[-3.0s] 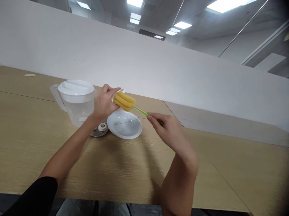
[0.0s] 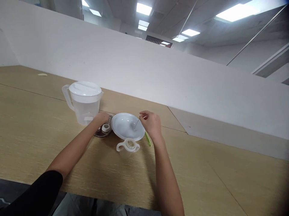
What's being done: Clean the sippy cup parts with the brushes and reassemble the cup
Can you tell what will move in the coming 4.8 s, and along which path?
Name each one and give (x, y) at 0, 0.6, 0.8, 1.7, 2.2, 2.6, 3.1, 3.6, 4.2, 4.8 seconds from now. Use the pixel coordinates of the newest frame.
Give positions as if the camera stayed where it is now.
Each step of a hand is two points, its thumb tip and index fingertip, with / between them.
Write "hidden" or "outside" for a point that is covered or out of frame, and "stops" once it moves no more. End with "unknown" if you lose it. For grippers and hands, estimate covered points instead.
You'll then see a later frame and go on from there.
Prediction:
thin wire straw brush: (137, 122) (136, 121) (140, 119) (156, 124) (148, 119) (150, 114) (188, 119) (144, 118) (136, 124) hidden
clear silicone spout with straw: hidden hidden hidden (139, 118) (140, 118) (144, 115) (134, 116) (128, 124) (131, 118) (142, 124)
left hand: (109, 122)/(109, 122) (108, 116)/(107, 117) (104, 113)/(106, 114) (137, 117)/(137, 120) (140, 118)/(141, 121) (140, 118)/(140, 120) (130, 117)/(130, 119) (123, 127)/(126, 128) (132, 120)/(130, 123) (140, 129)/(137, 133)
right hand: (143, 117)/(139, 114) (142, 116)/(139, 120) (150, 108)/(146, 115) (190, 136)/(168, 134) (159, 116)/(151, 120) (164, 106)/(154, 114) (258, 116)/(224, 125) (156, 106)/(151, 114) (147, 117)/(144, 120) (139, 126)/(141, 127)

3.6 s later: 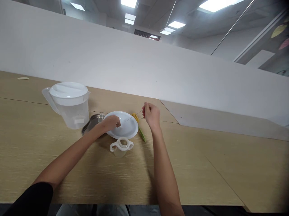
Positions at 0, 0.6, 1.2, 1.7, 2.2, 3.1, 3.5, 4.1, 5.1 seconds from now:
thin wire straw brush: (135, 115) (128, 122) hidden hidden (117, 127) stops
clear silicone spout with straw: (121, 122) (123, 116) (130, 123) (133, 127) (123, 140) (123, 143) (123, 143) (123, 143) hidden
white screw collar ring: (98, 130) (98, 130) hidden hidden (99, 131) (122, 119) (125, 123) (131, 119) (124, 143)
left hand: (117, 126)/(120, 127) (123, 118)/(122, 122) (130, 127)/(128, 132) (131, 133)/(128, 137) (100, 128)/(104, 125) (121, 113)/(121, 110) (122, 113)/(122, 106) (119, 133)/(125, 113) (119, 146)/(123, 139)
right hand: (146, 102)/(142, 110) (139, 114)/(137, 117) (128, 125)/(131, 125) (129, 129)/(136, 133) (121, 143)/(127, 139) (116, 120)/(119, 118) (120, 128)/(120, 125) (125, 121)/(127, 122) (125, 138)/(127, 141)

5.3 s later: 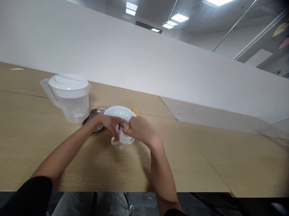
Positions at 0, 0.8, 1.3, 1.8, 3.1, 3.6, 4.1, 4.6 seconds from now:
left hand: (119, 140)/(124, 134) (121, 142)/(126, 135) (123, 141)/(123, 128) (124, 142)/(124, 130) (122, 141)/(121, 125) (99, 122)/(98, 120) (101, 122)/(101, 115) (100, 118)/(101, 115)
right hand: (126, 128)/(128, 132) (126, 133)/(123, 127) (123, 123)/(128, 129) (132, 143)/(134, 139) (123, 137)/(130, 131) (126, 139)/(132, 134) (128, 139)/(131, 135) (129, 139)/(130, 135)

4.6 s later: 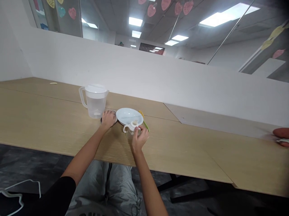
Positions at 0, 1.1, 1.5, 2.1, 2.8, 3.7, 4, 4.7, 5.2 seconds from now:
clear dome cap: (112, 113) (112, 113) (125, 111) (133, 121) (131, 123) (130, 123) (132, 122) stops
left hand: (114, 116)/(114, 114) (113, 114)/(112, 109) (128, 116)/(123, 107) (134, 127)/(135, 117) (133, 126)/(133, 116) (132, 127)/(133, 118) (133, 128)/(132, 117) (134, 133)/(133, 122) (135, 135)/(132, 120)
right hand: (137, 128)/(138, 127) (140, 127)/(139, 127) (132, 127)/(138, 122) (130, 129)/(137, 122) (131, 129)/(135, 124) (131, 130)/(134, 124) (136, 134)/(137, 125) (128, 123)/(131, 119) (128, 123)/(133, 120)

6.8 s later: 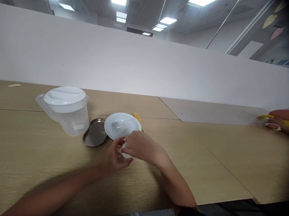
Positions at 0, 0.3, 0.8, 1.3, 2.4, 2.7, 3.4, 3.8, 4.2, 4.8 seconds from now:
clear silicone spout with straw: hidden hidden hidden hidden (132, 148) (131, 149) (132, 149) (131, 150) (131, 150) (144, 139)
white screw collar ring: (126, 152) (125, 151) (130, 150) (131, 149) (153, 149) (151, 155) (147, 158) (146, 159) (145, 159) (153, 154)
right hand: (122, 147)/(129, 150) (130, 152)/(128, 152) (130, 142)/(132, 144) (137, 144)/(123, 134) (144, 140)/(140, 143) (139, 148)/(132, 145) (135, 148)/(134, 146) (135, 148)/(135, 146) (136, 148)/(135, 146) (147, 141)/(146, 139)

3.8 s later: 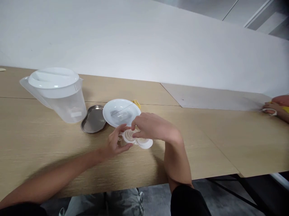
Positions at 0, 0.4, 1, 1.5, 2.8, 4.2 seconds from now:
clear silicone spout with straw: (131, 135) (130, 135) (144, 124) (142, 102) (131, 110) (121, 110)
white screw collar ring: (145, 143) (145, 143) (153, 139) (145, 112) (129, 116) (117, 114)
left hand: (131, 145)/(126, 125) (131, 145)/(126, 125) (131, 145)/(126, 125) (130, 144)/(127, 127) (127, 143)/(127, 127) (118, 120)/(117, 106)
right hand: (134, 133)/(134, 132) (136, 133)/(134, 132) (148, 126)/(146, 124) (143, 104)/(143, 103) (127, 108)/(130, 110) (120, 107)/(119, 105)

